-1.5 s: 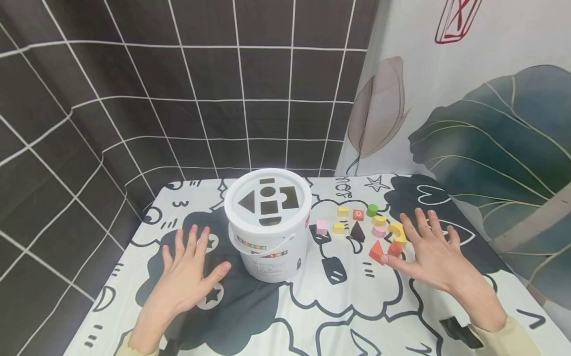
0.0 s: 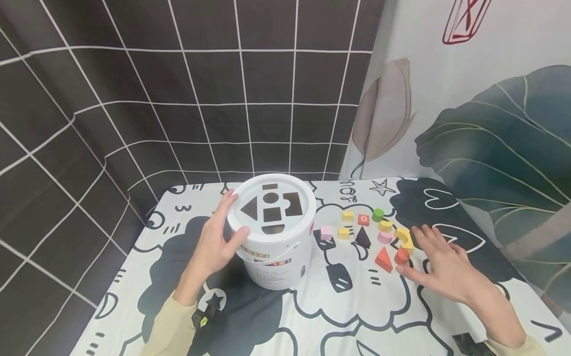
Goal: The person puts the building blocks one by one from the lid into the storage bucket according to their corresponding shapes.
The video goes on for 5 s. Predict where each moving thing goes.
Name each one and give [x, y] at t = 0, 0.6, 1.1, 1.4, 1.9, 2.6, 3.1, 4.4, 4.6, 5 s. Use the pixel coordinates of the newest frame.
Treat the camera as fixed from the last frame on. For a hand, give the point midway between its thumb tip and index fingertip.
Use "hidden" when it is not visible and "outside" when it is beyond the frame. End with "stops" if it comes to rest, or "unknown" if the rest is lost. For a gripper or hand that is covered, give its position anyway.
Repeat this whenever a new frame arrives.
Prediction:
yellow arch block: [405, 238] [405, 238] [405, 238] [405, 238] [405, 238] [407, 237] [406, 222] [349, 193] [338, 193] [317, 192]
right hand: [413, 250] [424, 246] [415, 244] [413, 244] [412, 242] [416, 240] [415, 224] [358, 194] [347, 192] [326, 191]

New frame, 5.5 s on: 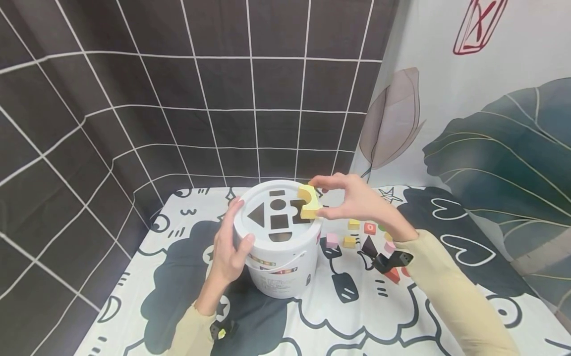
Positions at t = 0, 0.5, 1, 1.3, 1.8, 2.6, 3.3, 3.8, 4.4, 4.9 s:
right hand: [317, 200] [312, 202] [310, 205] [319, 198] [382, 195] [423, 233] [421, 253] [419, 264] [416, 267] [415, 269]

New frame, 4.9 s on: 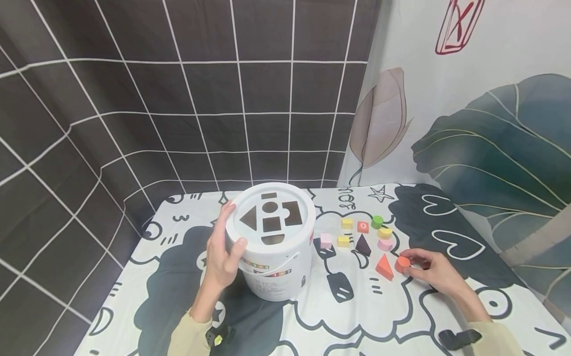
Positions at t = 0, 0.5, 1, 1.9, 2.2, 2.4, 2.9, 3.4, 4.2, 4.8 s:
orange cylinder block: [402, 264] [403, 258] [399, 248] [373, 223] [360, 213] [353, 208] [333, 197] [306, 193] [272, 201] [268, 204]
right hand: [407, 266] [409, 258] [405, 248] [378, 222] [367, 212] [359, 207] [337, 196] [311, 193] [276, 200] [272, 203]

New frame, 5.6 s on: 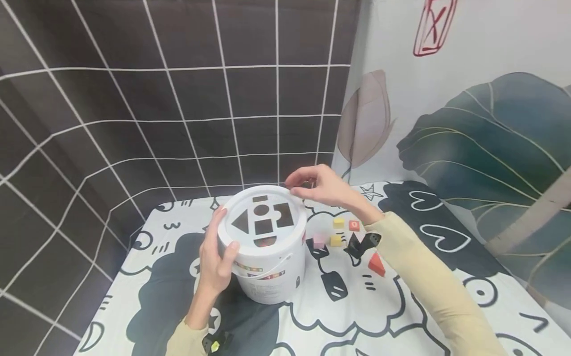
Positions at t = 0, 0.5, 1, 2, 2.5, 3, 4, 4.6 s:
pink semicircle block: [375, 241] [375, 241] [375, 241] [375, 241] [375, 241] [376, 243] [373, 230] [357, 217]
right hand: [294, 191] [358, 197] [383, 218] [389, 239] [387, 243] [385, 244] [380, 231] [366, 220]

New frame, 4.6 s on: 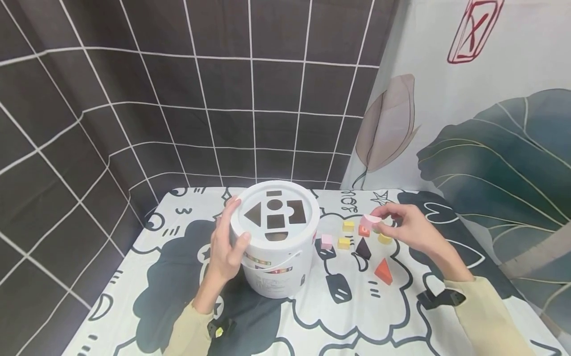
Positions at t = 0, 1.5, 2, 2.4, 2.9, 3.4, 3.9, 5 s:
pink semicircle block: [371, 222] [302, 218] [281, 227] [277, 231] [276, 233] hidden hidden hidden
right hand: [379, 225] [309, 220] [287, 229] [281, 233] [281, 234] [319, 214] [376, 213] [400, 233]

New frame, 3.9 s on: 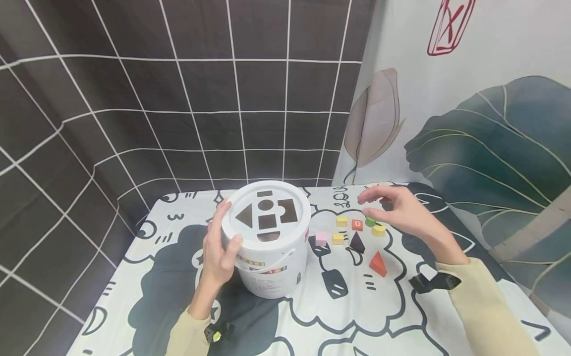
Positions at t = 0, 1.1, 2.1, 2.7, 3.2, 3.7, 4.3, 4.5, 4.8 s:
yellow semicircle block: [378, 230] [378, 230] [378, 231] [378, 231] [379, 228] [371, 218] [358, 207] [352, 206] [341, 205]
right hand: [365, 207] [391, 225] [385, 232] [385, 232] [386, 227] [378, 218] [365, 208] [359, 206] [349, 206]

